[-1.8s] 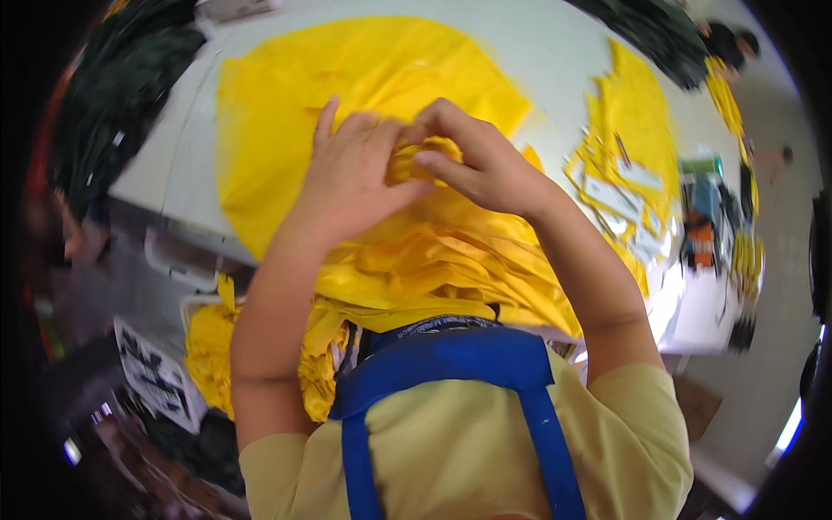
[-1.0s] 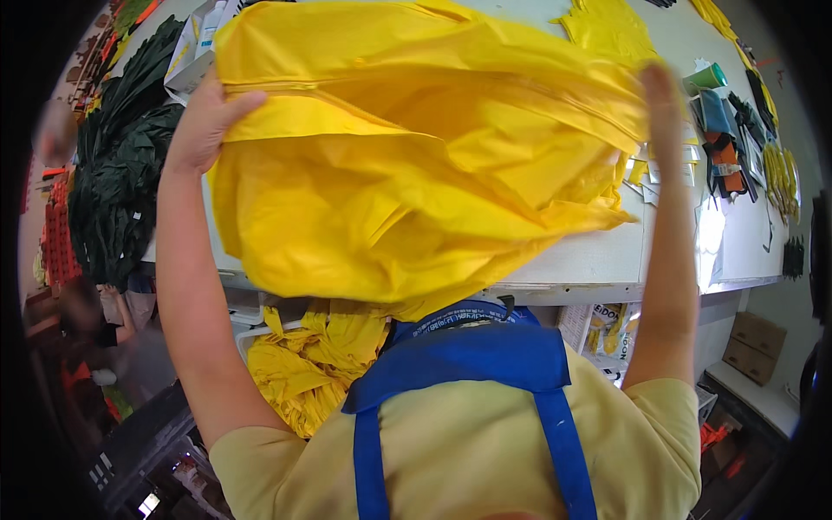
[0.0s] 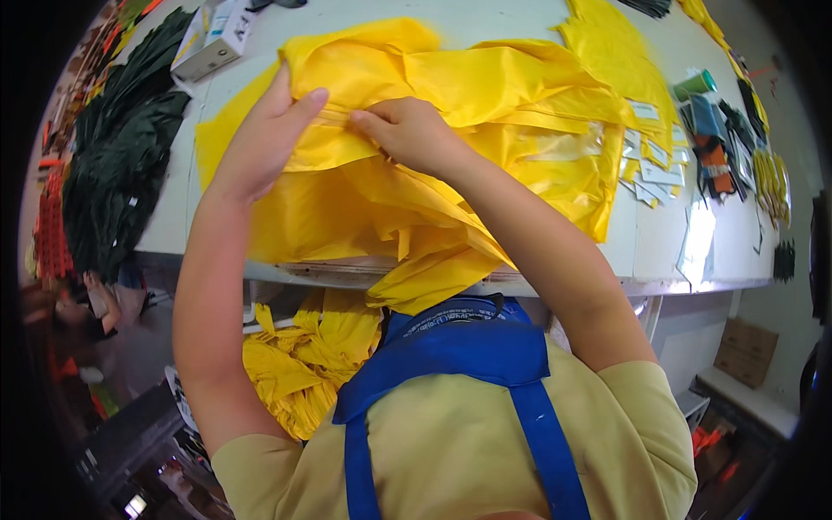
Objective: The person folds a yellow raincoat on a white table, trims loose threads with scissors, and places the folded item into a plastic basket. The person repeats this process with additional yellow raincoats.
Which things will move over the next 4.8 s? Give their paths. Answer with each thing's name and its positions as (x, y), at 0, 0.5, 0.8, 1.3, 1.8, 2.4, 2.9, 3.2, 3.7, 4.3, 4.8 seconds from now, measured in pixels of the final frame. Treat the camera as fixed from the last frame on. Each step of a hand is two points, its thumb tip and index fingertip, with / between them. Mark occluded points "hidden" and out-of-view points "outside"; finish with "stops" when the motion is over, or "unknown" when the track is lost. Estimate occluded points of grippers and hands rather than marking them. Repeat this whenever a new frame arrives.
yellow raincoat: (416, 169) (438, 153) (420, 135) (441, 181) (425, 184) (426, 180) (433, 179) (420, 179) (416, 181) (404, 180) (363, 177)
left hand: (324, 87)/(327, 54) (320, 41)/(331, 20) (177, 33)/(218, 20) (255, 127)/(242, 101) (486, 188)/(483, 186) (478, 193)/(474, 186) (380, 173)/(376, 168) (361, 172)/(358, 166) (373, 178)/(366, 177) (360, 180)/(354, 166) (298, 246)/(296, 239)
right hand: (347, 117)/(365, 135) (424, 110)/(427, 118) (589, 156)/(587, 170) (581, 215)/(590, 219) (561, 196)/(561, 191) (562, 192)/(564, 190) (610, 183)/(613, 182) (500, 178)/(502, 168) (473, 185)/(478, 182) (474, 185)/(483, 182) (317, 193)/(307, 185)

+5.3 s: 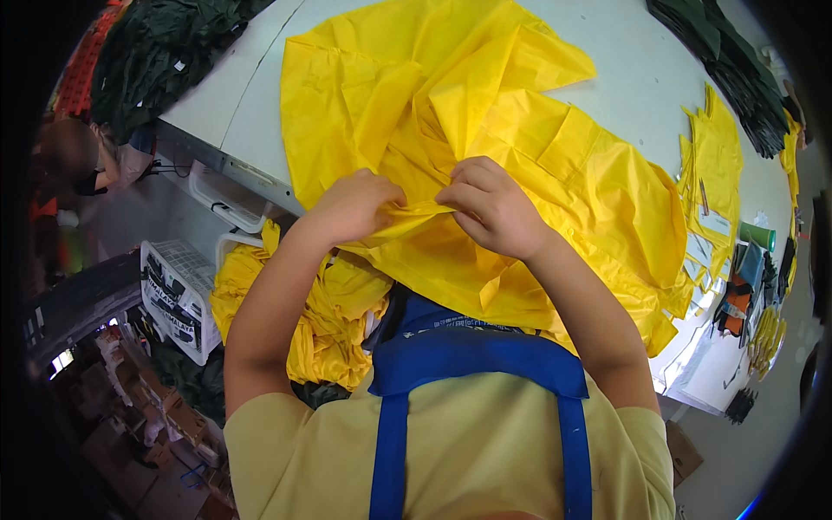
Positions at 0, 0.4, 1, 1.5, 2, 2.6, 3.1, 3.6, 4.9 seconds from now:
yellow raincoat: (487, 175) (494, 160) (492, 177) (537, 176) (503, 186) (482, 179) (479, 180) (480, 176) (521, 165)
small thread scissors: (703, 195) (703, 195) (703, 195) (710, 187) (717, 180) (467, 166) (507, 141) (419, 260) (517, 185)
left hand: (385, 211)/(396, 196) (381, 220)/(389, 206) (444, 168)/(441, 173) (452, 181)/(448, 173) (434, 185)/(435, 187) (442, 185)/(442, 187) (417, 203)/(417, 195) (405, 201)/(397, 174) (469, 179)/(465, 161)
right hand: (462, 210)/(449, 198) (453, 224)/(444, 205) (459, 244)/(454, 229) (693, 174)/(704, 169) (711, 185)/(708, 188) (483, 190)/(478, 160) (502, 161)/(510, 140) (426, 247)/(411, 232) (487, 188)/(495, 168)

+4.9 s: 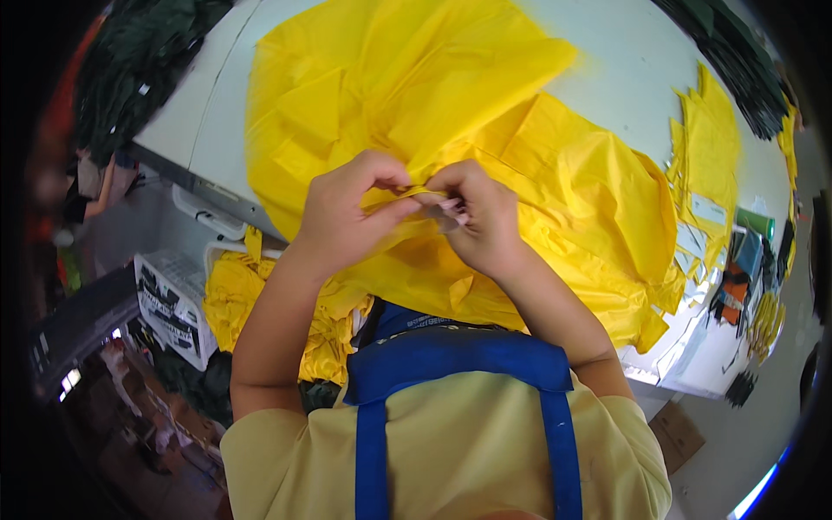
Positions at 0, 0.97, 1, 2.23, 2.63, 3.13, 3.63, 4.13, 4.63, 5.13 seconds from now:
yellow raincoat: (468, 175) (494, 195) (487, 191) (426, 348) outside (529, 145) hidden (469, 102) (508, 134) (517, 153)
small thread scissors: (449, 211) hidden hidden (683, 194) hidden hidden hidden hidden hidden hidden
left hand: (408, 198)/(399, 180) (322, 58)/(313, 46) (266, 78)/(269, 64) (113, 198)/(125, 183) unknown
right hand: (431, 204)/(435, 184) (648, 164)/(648, 169) (655, 172)/(653, 175) (769, 349)/(772, 325) unknown

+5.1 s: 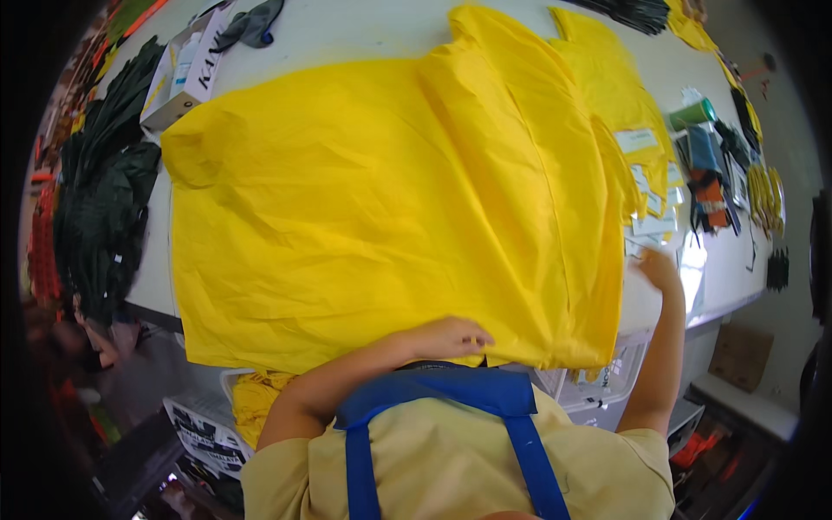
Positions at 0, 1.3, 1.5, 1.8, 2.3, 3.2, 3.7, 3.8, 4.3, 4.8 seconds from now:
yellow raincoat: (397, 208) (355, 186) (340, 198) (383, 267) (358, 293) (305, 238) (371, 222) stops
left hand: (477, 353)/(488, 344) (178, 160)/(176, 164) (169, 261)/(162, 256) (237, 314)/(222, 290) (156, 311)/(164, 302) (75, 199)/(83, 198) (303, 234)/(283, 206) (301, 219)/(282, 194) (225, 280)/(207, 269) (194, 284)/(177, 282)
right hand: (633, 263)/(640, 252) (597, 49)/(597, 49) (697, 113)/(707, 100) (699, 215)/(696, 208) (723, 174)/(714, 174) (713, 81)/(721, 71) (527, 155)/(534, 124) (513, 161)/(524, 135) (494, 226)/(503, 197) (509, 229)/(532, 206)

